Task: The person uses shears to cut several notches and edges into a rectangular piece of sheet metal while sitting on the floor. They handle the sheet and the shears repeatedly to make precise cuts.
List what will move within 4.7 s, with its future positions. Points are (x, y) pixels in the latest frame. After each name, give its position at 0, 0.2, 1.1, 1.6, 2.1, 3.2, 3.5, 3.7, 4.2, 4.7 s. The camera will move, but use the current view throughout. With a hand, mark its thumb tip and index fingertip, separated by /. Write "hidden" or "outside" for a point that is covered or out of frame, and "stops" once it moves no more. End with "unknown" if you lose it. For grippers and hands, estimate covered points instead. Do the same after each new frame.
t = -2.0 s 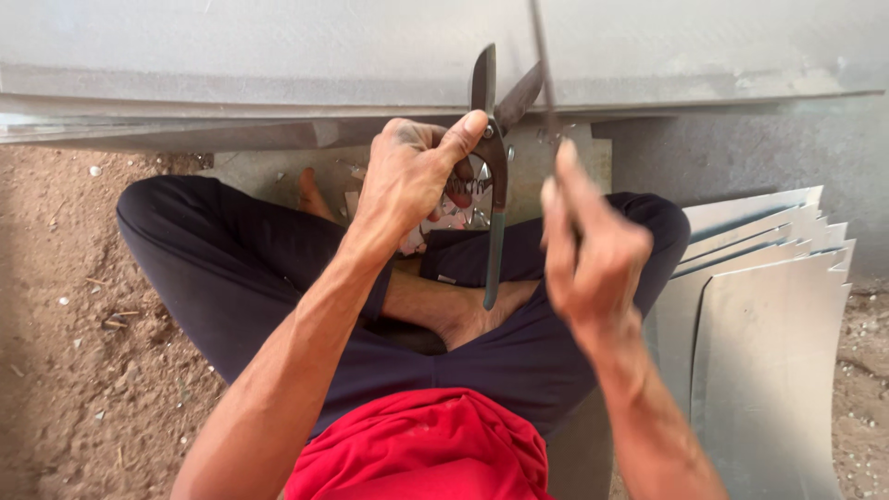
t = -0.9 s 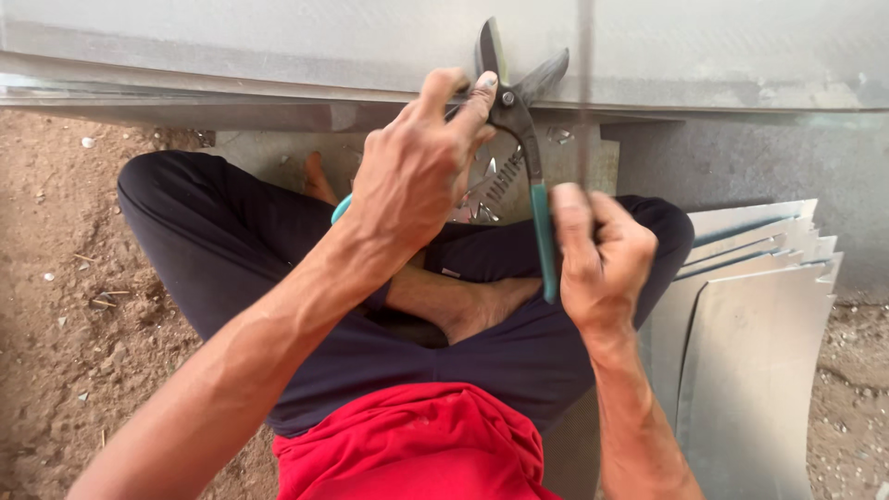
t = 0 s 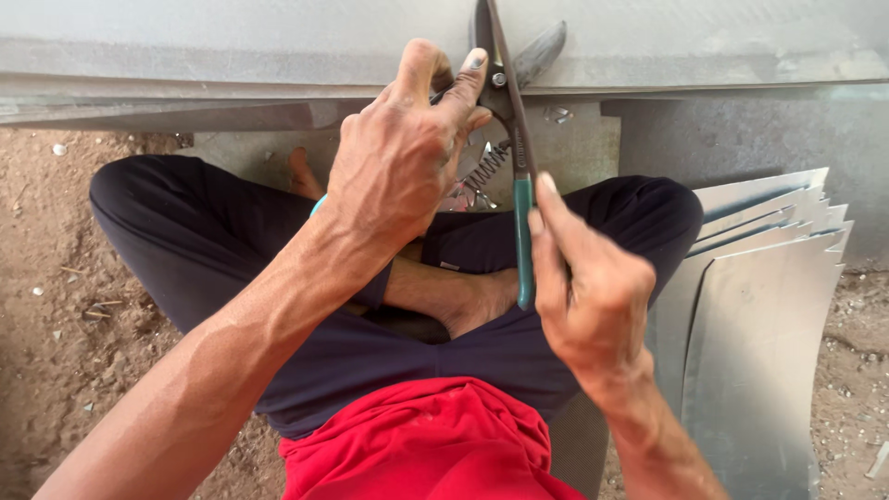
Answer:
tin snips with teal handles: (499, 83) (496, 84) (579, 148) (649, 168) (581, 82) (567, 52) (561, 59) (561, 58) (558, 64) (522, 241)
thin dark metal file: (514, 97) (544, 71) (638, 175) (788, 198) (624, 115) (610, 31) (591, 60) (613, 12) (625, 7) (583, 287)
left hand: (486, 117)/(478, 57) (487, 115)/(480, 55) (566, 173)/(563, 128) (632, 167)/(643, 163) (547, 78)/(577, 54) (531, 54)/(556, 37) (513, 62)/(548, 40) (520, 63)/(546, 47) (517, 68)/(544, 47) (500, 251)/(465, 145)
right hand: (550, 213)/(552, 169) (561, 145)/(567, 109) (612, 265)/(583, 258) (728, 239)/(692, 224) (638, 217)/(665, 164) (628, 146)/(633, 98) (609, 181)/(616, 132) (622, 129)/(629, 81) (631, 116)/(639, 72) (583, 350)/(633, 307)

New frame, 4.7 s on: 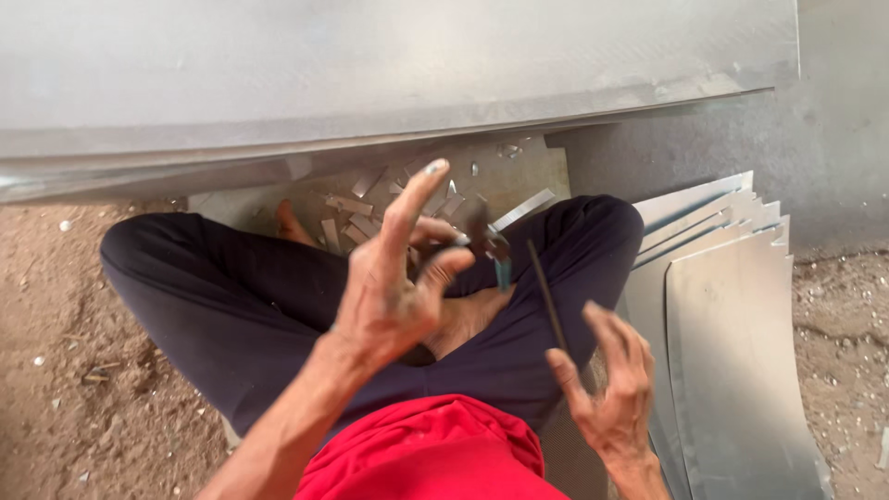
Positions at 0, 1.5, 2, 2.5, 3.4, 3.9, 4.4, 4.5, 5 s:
tin snips with teal handles: (482, 242) (566, 290) (568, 300) (424, 298) (472, 284) (447, 243) (408, 301) (395, 290) (398, 261)
thin dark metal file: (547, 299) (481, 225) (427, 236) stops
rectangular metal sheet: (403, 67) (403, 67) (403, 67) (369, 61) (396, 50) (372, 59) (343, 93) (333, 95) (302, 116)
left hand: (466, 254)/(430, 166) (460, 268)/(460, 249) (194, 244)/(229, 240) (97, 251)/(108, 246) (242, 262)/(200, 241) (189, 276)/(202, 268) (228, 309)/(230, 288) (228, 305)/(223, 292) (223, 304)/(199, 325)
right hand: (553, 355)/(591, 311) (539, 373)/(524, 366) (565, 365)/(557, 344) (467, 338)/(457, 333) (470, 353)/(468, 344) (452, 325)/(471, 312) (463, 351)/(429, 320) (453, 341)/(420, 319) (459, 268)/(460, 269)

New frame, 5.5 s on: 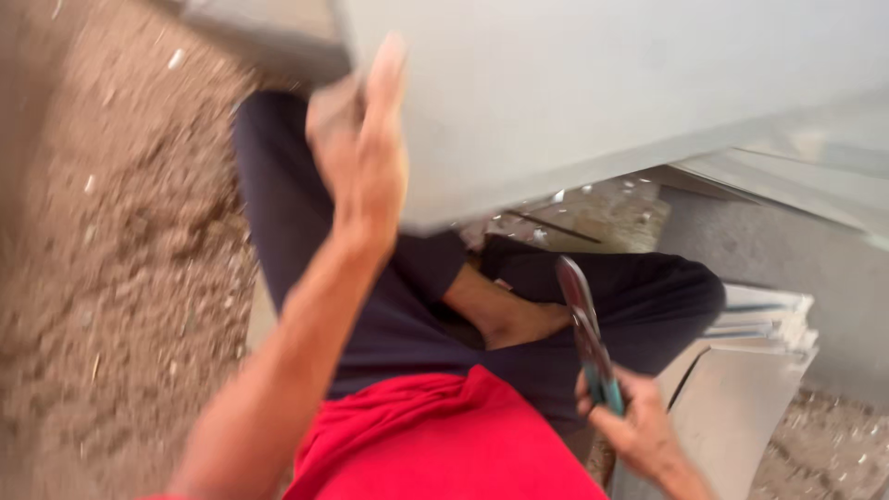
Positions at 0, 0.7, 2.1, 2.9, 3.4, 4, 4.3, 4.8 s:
tin snips with teal handles: (589, 337) (646, 433) (645, 348) (604, 350) (686, 428) (689, 390) (690, 388) (579, 430)
rectangular metal sheet: (597, 83) (697, 172) (724, 191) (728, 221) (687, 200) (671, 206) (667, 203) (660, 187)
left hand: (389, 54)/(382, 126) (635, 399)/(625, 444) (601, 257)/(597, 263) (620, 237)/(616, 241) (688, 279)/(664, 297) (739, 335)/(725, 322) (741, 332)/(726, 320) (631, 247)/(616, 233)
right hand: (593, 409)/(580, 391) (687, 491)/(684, 483) (588, 420)/(569, 397) (591, 427)/(579, 408) (634, 496)/(628, 433) (641, 459)/(629, 417) (643, 459)/(630, 444) (590, 484)/(560, 463)

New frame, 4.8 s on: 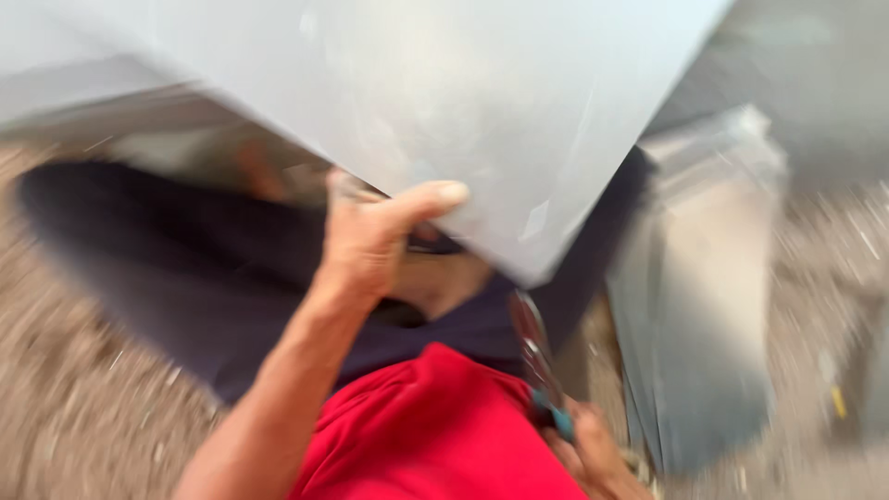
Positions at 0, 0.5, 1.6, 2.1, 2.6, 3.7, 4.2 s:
tin snips with teal handles: (539, 358) (434, 300) (411, 294) (416, 290) (577, 360) (603, 257) (594, 316)
rectangular metal sheet: (458, 97) (327, 88) (332, 86) (320, 79) (369, 48) (435, 103) (415, 69)
left hand: (446, 186)/(438, 171) (297, 258)/(308, 256) (317, 277)/(314, 279) (317, 280)/(313, 277) (315, 197)/(334, 161) (592, 214)/(590, 203) (572, 205)/(555, 181)
right hand: (557, 409)/(529, 395) (466, 395)/(453, 345) (444, 393)/(439, 363) (450, 367)/(462, 365) (526, 381)/(519, 370) (562, 343)/(546, 326) (562, 416)/(544, 351)

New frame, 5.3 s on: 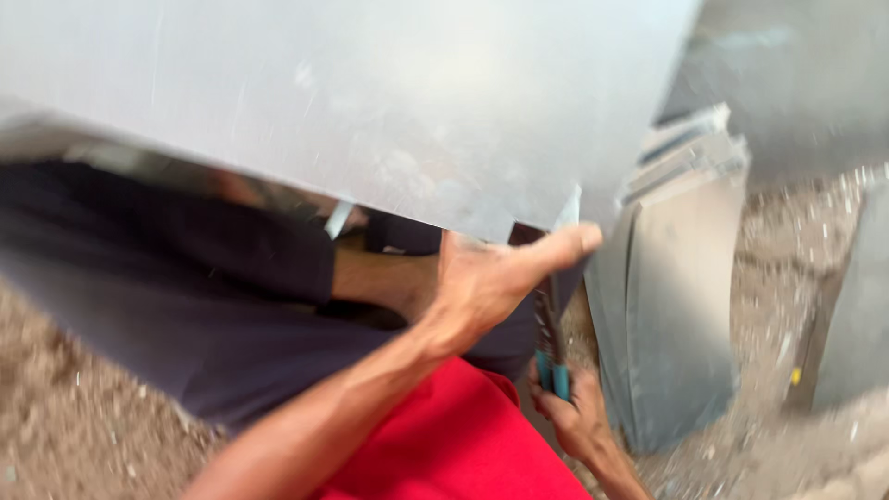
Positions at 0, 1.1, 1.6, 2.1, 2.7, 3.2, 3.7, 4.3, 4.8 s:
tin snips with teal handles: (549, 322) (486, 305) (449, 310) (504, 297) (458, 301) (378, 295) (416, 282) (543, 292) (540, 300)
rectangular metal sheet: (389, 94) (316, 106) (342, 122) (282, 44) (276, 49) (251, 97) (330, 109) (400, 134) (375, 153)
left hand: (577, 234)/(556, 201) (343, 275)/(305, 247) (356, 282)/(314, 264) (219, 152)/(242, 165) (229, 272)/(248, 257) (246, 277)/(244, 242) (265, 226)/(284, 249) (540, 229)/(538, 219) (526, 254)/(521, 250)
right hand: (540, 390)/(537, 386) (547, 408)/(507, 348) (502, 393)/(486, 369) (521, 363)/(514, 343) (484, 374)/(470, 358) (419, 377)/(399, 347) (476, 355)/(458, 338) (532, 405)/(508, 320) (523, 393)/(509, 362)

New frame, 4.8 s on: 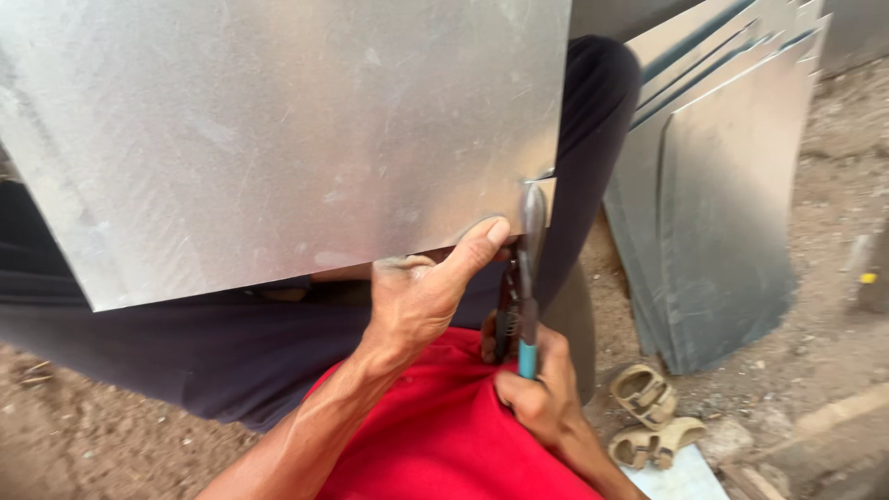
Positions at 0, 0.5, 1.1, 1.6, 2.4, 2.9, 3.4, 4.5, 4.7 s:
tin snips with teal handles: (525, 275) (507, 283) (586, 244) (570, 243) (572, 228) (562, 235) (390, 287) (477, 293) (504, 287)
rectangular metal sheet: (299, 132) (148, 106) (294, 45) (389, 84) (378, 98) (380, 117) (107, 129) (219, 105) (169, 112)
left hand: (495, 234)/(493, 226) (479, 228)/(451, 241) (421, 193)/(408, 152) (569, 186)/(566, 171) (550, 187)/(553, 203) (535, 202)/(539, 213) (188, 325)/(128, 251) (387, 254)/(386, 262) (345, 240)/(329, 249)
right hand: (509, 380)/(495, 346) (517, 340)/(516, 332) (552, 353)/(523, 299) (539, 349)/(521, 319) (530, 337)/(509, 290) (515, 349)/(490, 321) (453, 379)/(416, 304) (484, 367)/(479, 346) (505, 371)/(500, 358)

